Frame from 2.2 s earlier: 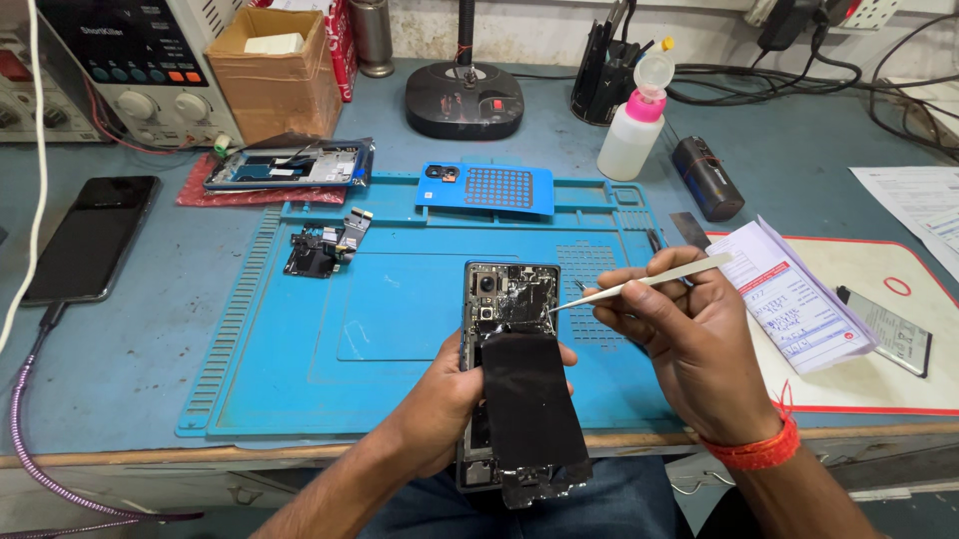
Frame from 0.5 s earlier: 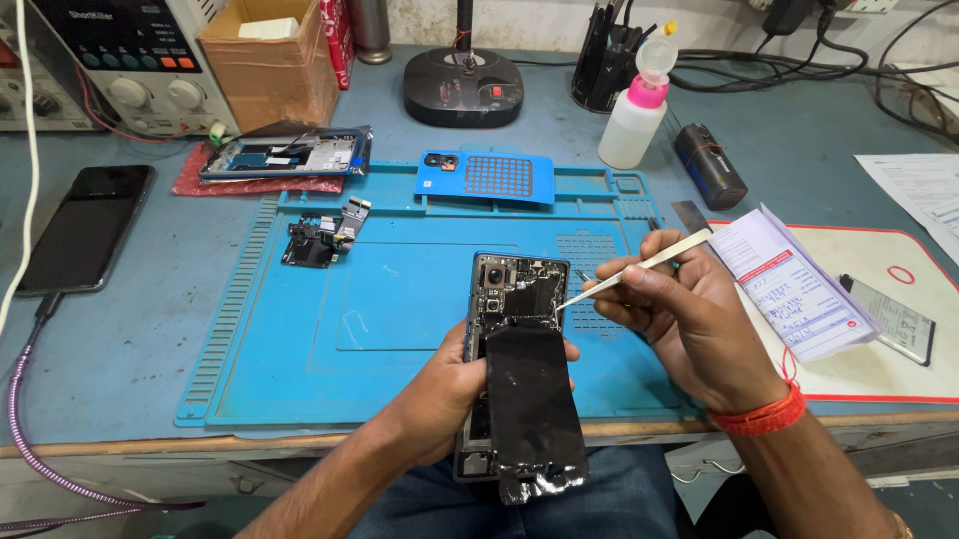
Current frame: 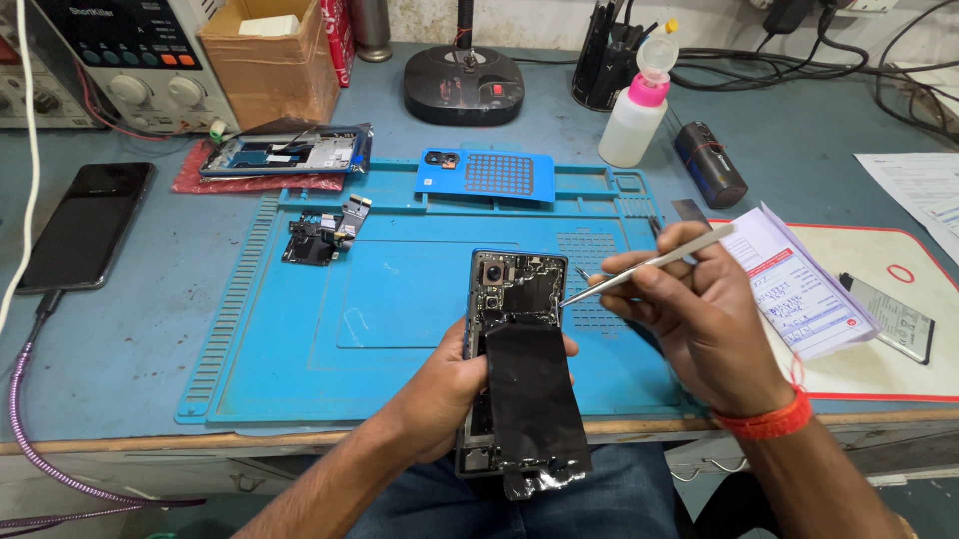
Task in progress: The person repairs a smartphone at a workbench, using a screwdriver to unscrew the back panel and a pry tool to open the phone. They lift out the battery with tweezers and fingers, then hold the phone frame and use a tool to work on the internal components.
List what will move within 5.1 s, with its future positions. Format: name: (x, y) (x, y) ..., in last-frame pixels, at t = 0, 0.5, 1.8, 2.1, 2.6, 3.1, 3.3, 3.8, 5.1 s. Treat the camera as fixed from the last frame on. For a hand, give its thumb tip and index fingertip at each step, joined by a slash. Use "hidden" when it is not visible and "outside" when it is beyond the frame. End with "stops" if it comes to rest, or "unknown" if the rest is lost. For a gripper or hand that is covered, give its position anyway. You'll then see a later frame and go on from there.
opened smartphone frame: (509, 364) (510, 362) (514, 366) (513, 367) (514, 366) (510, 365) (506, 362) (515, 364) (492, 338)
metal tweezers: (647, 265) (662, 277) (611, 306) (617, 306) (619, 307) (608, 322) (594, 346) (619, 343) (667, 318)
phone motherboard with black foil sheet: (530, 367) (532, 365) (537, 369) (540, 369) (542, 371) (539, 369) (530, 364) (531, 363) (516, 315)
left hand: (526, 357)/(552, 328) (529, 354)/(551, 321) (537, 360)/(558, 326) (537, 360)/(557, 322) (536, 361)/(556, 317) (534, 356)/(554, 317) (527, 353)/(549, 319) (532, 343)/(546, 300) (522, 366)/(523, 267)
right hand: (649, 270)/(658, 247) (643, 291)/(663, 263) (566, 323)/(562, 285) (564, 318)/(565, 289) (563, 314)/(563, 278) (565, 319)/(573, 303) (566, 328)/(571, 314) (587, 352)/(590, 339) (662, 308)/(665, 290)

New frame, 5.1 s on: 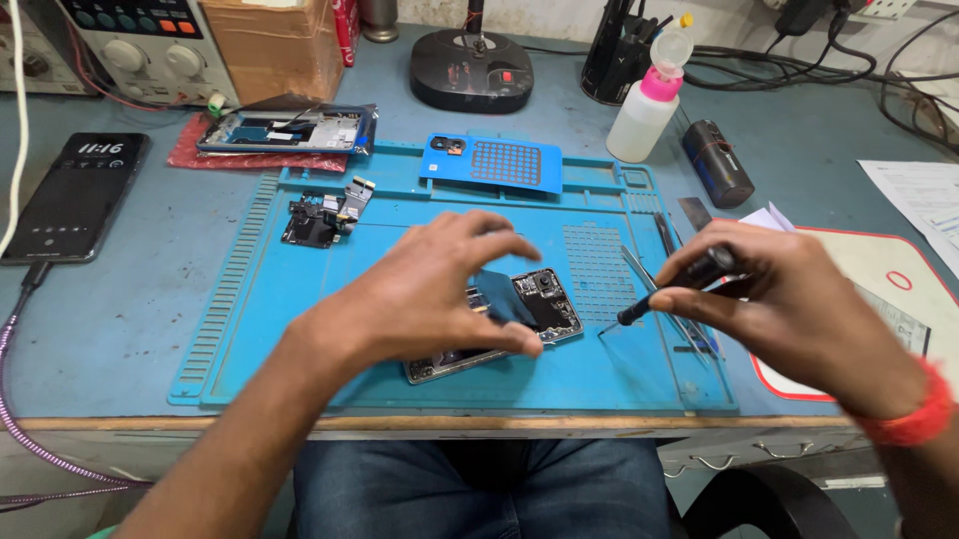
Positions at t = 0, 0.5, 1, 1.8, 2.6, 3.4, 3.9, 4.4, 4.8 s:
black precision screwdriver: (677, 284) (635, 266) (635, 265) (622, 275) (618, 266) (615, 317) stops
phone motherboard with black foil sheet: (517, 307) (516, 313) (516, 314) (511, 312) (509, 308) (504, 334) stops
left hand: (521, 358)/(526, 258) (497, 381)/(515, 302) (499, 381)/(517, 301) (489, 375)/(515, 302) (491, 361)/(512, 300) (476, 385)/(505, 323) (440, 391)/(462, 332) (440, 394)/(467, 326) (507, 391)/(497, 301)
right hand: (664, 305)/(667, 287) (632, 284)/(652, 205) (627, 283)/(644, 203) (613, 276)/(646, 274) (612, 273)/(602, 259) (615, 323)/(618, 295) (617, 330)/(621, 321) (608, 341)/(599, 336) (642, 333)/(622, 327)

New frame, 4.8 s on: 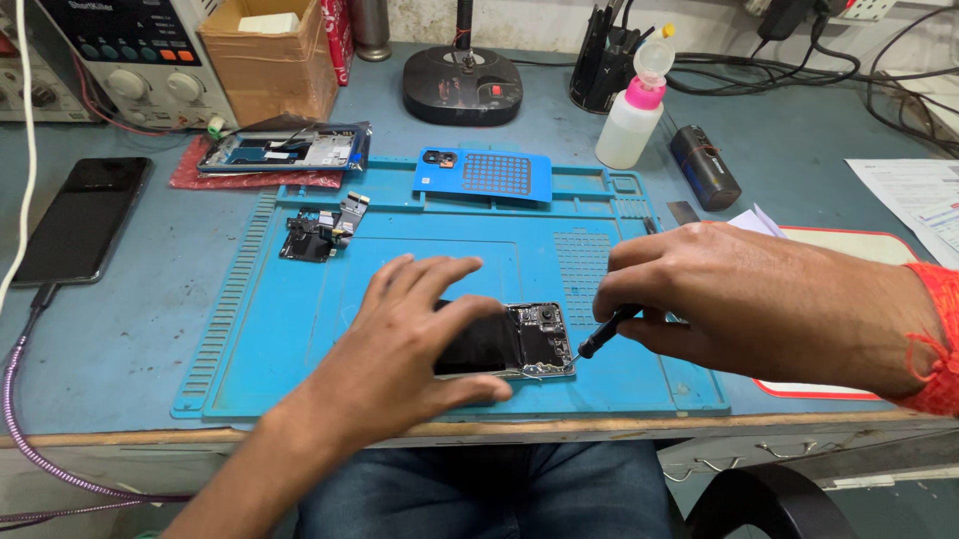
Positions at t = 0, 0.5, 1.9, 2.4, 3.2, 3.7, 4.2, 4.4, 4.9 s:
black precision screwdriver: (611, 325) (607, 306) (571, 258) (571, 258) (559, 250) (556, 250) (563, 250) (564, 250) (566, 262)
phone motherboard with black foil sheet: (498, 340) (547, 340) (507, 347) (506, 348) (504, 343) stops
left hand: (504, 397)/(492, 309) (552, 391)/(535, 355) (509, 323)/(494, 315) (508, 323)/(493, 314) (514, 301)/(507, 293) (517, 305)/(499, 294) (515, 293)/(510, 284) (520, 302)/(515, 293) (518, 300)/(515, 291)
right hand: (635, 335)/(616, 331) (629, 315)/(614, 309) (581, 257)/(564, 246) (578, 257)/(562, 250) (559, 274)/(551, 249) (540, 271)/(538, 259) (538, 267)/(530, 238) (541, 267)/(540, 249) (565, 261)/(565, 257)

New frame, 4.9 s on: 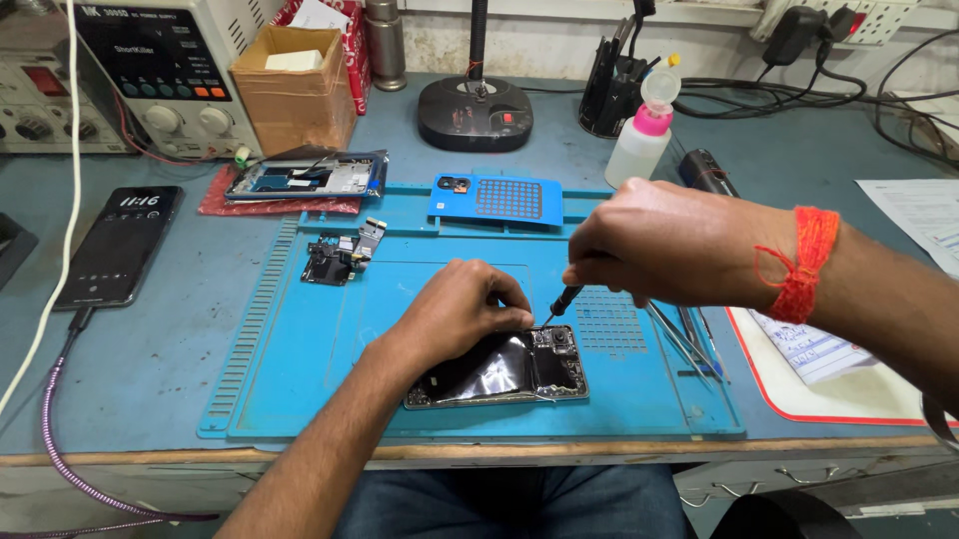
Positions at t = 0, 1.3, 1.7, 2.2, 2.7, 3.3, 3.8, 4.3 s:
metal tweezers: (676, 334) (676, 334) (676, 334) (676, 334) (676, 334) (676, 334) (676, 334) (660, 314)
black precision screwdriver: (577, 284) (599, 226) (591, 232) (629, 199) (688, 234) (692, 248) (705, 281) (700, 288)
left hand: (530, 322)/(527, 312) (523, 295)/(511, 288) (524, 288)/(517, 280) (523, 280)/(521, 273) (422, 238)/(426, 226) (403, 235)/(414, 226) (444, 304)/(442, 270) (465, 424)/(485, 318)
right hand: (577, 284)/(577, 279) (603, 239)/(592, 215) (593, 238)/(579, 218) (646, 202)/(640, 188) (708, 234)/(700, 223) (715, 253)/(707, 241) (710, 299)/(727, 292) (650, 329)/(676, 330)

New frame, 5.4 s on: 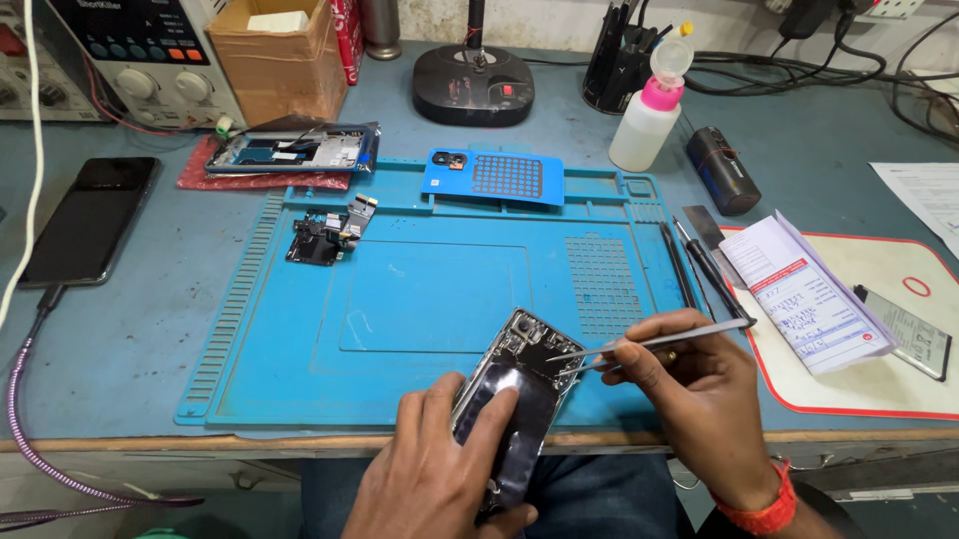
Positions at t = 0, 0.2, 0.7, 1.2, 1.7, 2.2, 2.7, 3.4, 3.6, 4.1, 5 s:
opened smartphone frame: (506, 407) (511, 404) (508, 410) (511, 410) (508, 412) (509, 410) (508, 424) (493, 425) (494, 424) (507, 416) (553, 375)
metal tweezers: (656, 343) (666, 364) (643, 381) (648, 362) (643, 414) (638, 459) (625, 469) (606, 465) (605, 463) (642, 462) (637, 342)
phone motherboard with black foil sheet: (515, 401) (517, 400) (513, 404) (515, 404) (513, 406) (513, 404) (535, 356) (542, 317) (545, 313) (548, 303) (528, 278)
left hand: (522, 523)/(509, 383) (520, 524)/(504, 386) (532, 523)/(503, 381) (528, 526)/(503, 382) (534, 527)/(502, 380) (533, 519)/(504, 378) (516, 378)/(520, 358) (538, 293)/(541, 272) (544, 285)/(544, 266) (544, 281)/(544, 255) (518, 254)/(509, 241)
right hand: (625, 351)/(631, 334) (637, 367)/(647, 353) (605, 383)/(609, 369) (620, 363)/(627, 353) (591, 407)/(603, 390) (594, 434)/(602, 419) (585, 436)/(588, 414) (582, 444)/(571, 415) (581, 441)/(570, 414) (599, 446)/(615, 417) (553, 484)/(597, 326)

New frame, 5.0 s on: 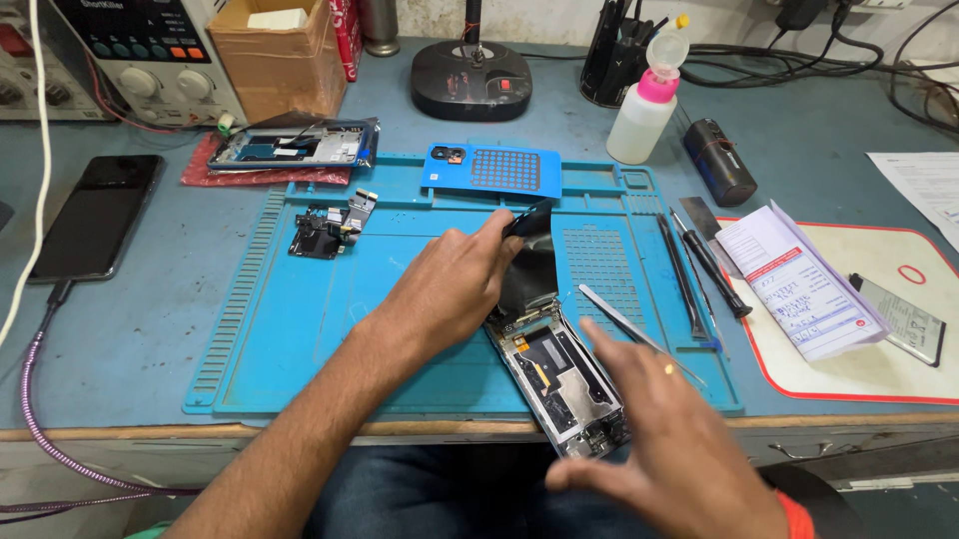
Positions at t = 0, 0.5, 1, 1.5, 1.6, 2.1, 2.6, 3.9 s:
phone motherboard with black foil sheet: (527, 271) (519, 256) (488, 230) (469, 237) (465, 237) (470, 233) (475, 231) (470, 239)
left hand: (517, 246)/(508, 235) (508, 231)/(500, 231) (470, 204)/(462, 223) (441, 202)/(457, 221) (437, 201)/(455, 219) (464, 213)/(455, 211) (487, 261)/(423, 169) (463, 239)/(491, 241)
right hand: (553, 472)/(596, 317) (552, 473)/(598, 340) (565, 470)/(601, 334) (565, 470)/(602, 341) (568, 472)/(601, 340) (565, 467)/(602, 343) (566, 468)/(597, 342) (567, 466)/(592, 343)

